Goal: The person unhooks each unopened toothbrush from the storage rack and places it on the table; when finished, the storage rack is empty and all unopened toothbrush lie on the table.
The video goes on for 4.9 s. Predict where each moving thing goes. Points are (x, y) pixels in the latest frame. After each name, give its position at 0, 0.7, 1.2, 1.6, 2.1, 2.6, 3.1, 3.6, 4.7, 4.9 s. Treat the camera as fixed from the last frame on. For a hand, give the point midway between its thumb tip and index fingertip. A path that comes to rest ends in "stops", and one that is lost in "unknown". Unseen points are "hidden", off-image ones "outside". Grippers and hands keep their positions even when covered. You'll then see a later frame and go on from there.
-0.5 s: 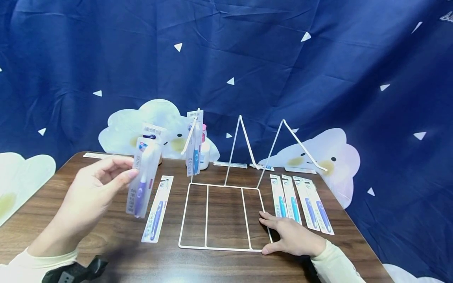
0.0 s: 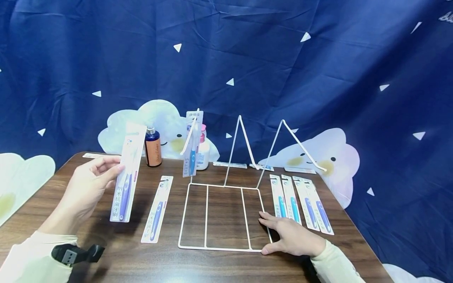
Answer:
packaged purple toothbrush: (128, 174) (134, 196) (135, 205) (134, 209) stops
left hand: (130, 163) (140, 180) (140, 188) (142, 195) (144, 201) (150, 190) (177, 143) (191, 138) (197, 145) (195, 149)

